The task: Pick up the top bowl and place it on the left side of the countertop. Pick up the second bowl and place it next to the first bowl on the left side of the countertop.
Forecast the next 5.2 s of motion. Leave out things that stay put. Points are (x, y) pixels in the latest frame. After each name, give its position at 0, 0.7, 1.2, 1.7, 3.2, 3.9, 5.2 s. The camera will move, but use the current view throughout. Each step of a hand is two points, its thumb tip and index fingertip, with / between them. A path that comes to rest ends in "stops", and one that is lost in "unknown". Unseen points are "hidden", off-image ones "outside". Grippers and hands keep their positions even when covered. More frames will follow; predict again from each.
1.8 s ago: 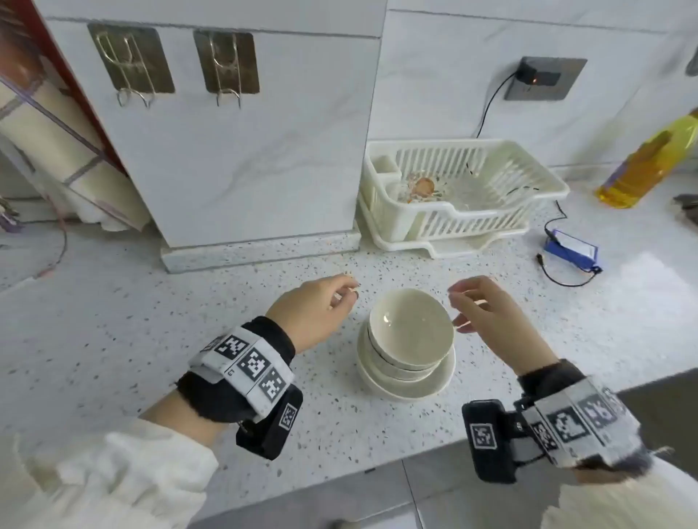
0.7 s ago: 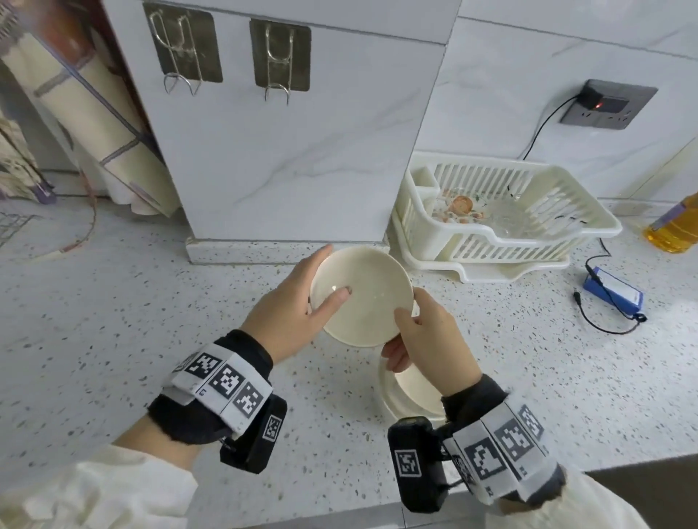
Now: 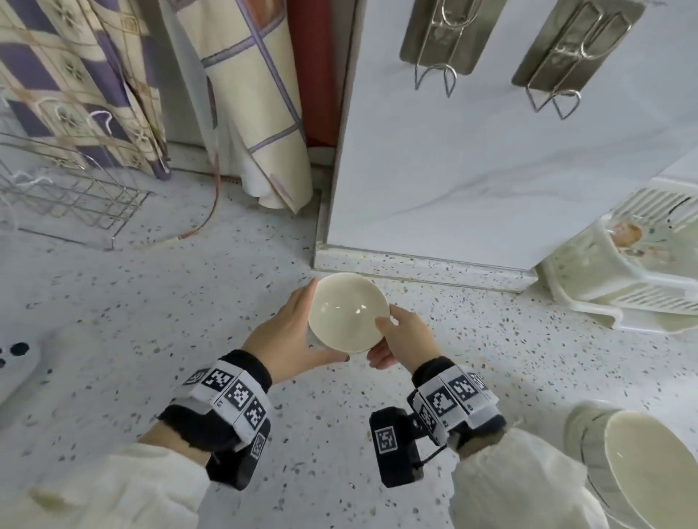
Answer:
cream bowl with grid pattern: (348, 313) (346, 295) (350, 318) stops
cream bowl with grid pattern: (650, 471) (650, 471) (650, 471) (650, 471) (429, 337) (350, 286) (345, 287)
left hand: (352, 359)/(326, 278) (346, 329)/(318, 261) (338, 318)/(336, 286) (597, 443)/(587, 410) (393, 339)/(377, 307) (317, 286)/(323, 275) (482, 414)/(489, 411)
right hand: (382, 319)/(370, 307) (375, 302)/(367, 295) (411, 334)/(393, 328) (695, 443)/(672, 424) (475, 355)/(452, 320) (387, 301)/(380, 274) (633, 425)/(613, 407)

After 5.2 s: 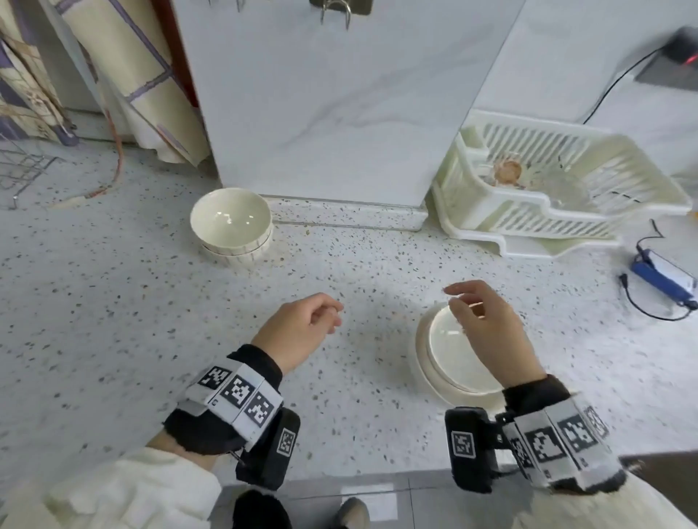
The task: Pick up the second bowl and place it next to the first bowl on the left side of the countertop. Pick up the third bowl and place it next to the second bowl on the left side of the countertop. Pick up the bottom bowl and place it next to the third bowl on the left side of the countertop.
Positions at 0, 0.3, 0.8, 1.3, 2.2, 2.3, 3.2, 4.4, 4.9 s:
small white bowl: (461, 351) (461, 351) (482, 344) (406, 261) (324, 235) (324, 233) (322, 255) stops
small white bowl: hidden (463, 364) (463, 364) (463, 364) (463, 364) (463, 364) (463, 364) (473, 313) (347, 228)
left hand: (332, 305)/(346, 306) (433, 335)/(431, 322) (453, 347)/(443, 315) (371, 258)/(372, 241) (309, 248)/(301, 222) (309, 246)/(301, 221) (336, 288)/(342, 285) (413, 310)/(411, 298) (310, 238)/(295, 227)
right hand: (454, 299)/(442, 288) (506, 342)/(509, 326) (523, 351)/(507, 322) (443, 280)/(435, 255) (350, 246)/(352, 236) (350, 244)/(350, 235) (426, 275)/(409, 266) (520, 324)/(503, 302) (379, 240)/(370, 236)

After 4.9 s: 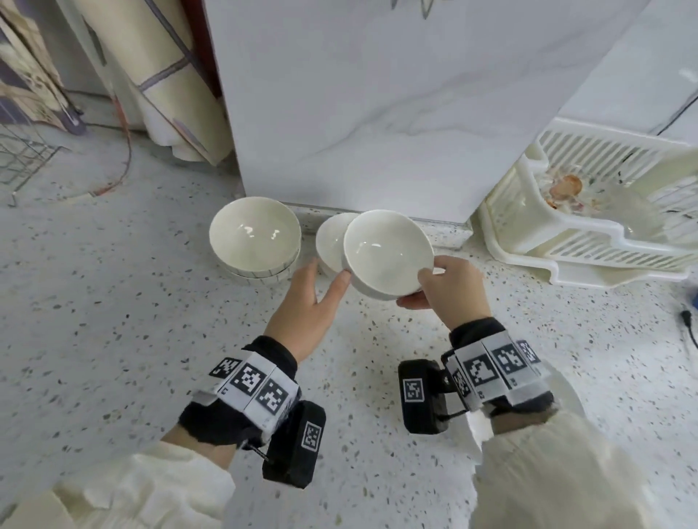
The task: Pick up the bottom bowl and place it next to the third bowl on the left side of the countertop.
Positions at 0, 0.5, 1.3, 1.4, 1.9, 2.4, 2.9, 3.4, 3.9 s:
small white bowl: (387, 254) (357, 236) stops
large white bowl: (523, 409) (523, 409) (523, 409) (523, 409) (582, 455) (551, 409) (496, 288) (482, 259) (486, 266)
left hand: (348, 270)/(327, 249) (334, 246)/(332, 229) (342, 283)/(335, 259) (353, 301)/(345, 276) (499, 394)/(478, 366) (483, 395)/(458, 362) (457, 310)/(430, 275) (444, 286)/(418, 252) (438, 291)/(419, 271)
right hand: (426, 272)/(413, 264) (397, 246)/(387, 248) (425, 277)/(409, 274) (454, 288)/(435, 286) (586, 397)/(578, 372) (549, 402)/(528, 386) (510, 308)/(488, 303) (501, 285)/(482, 281) (506, 289)/(486, 285)

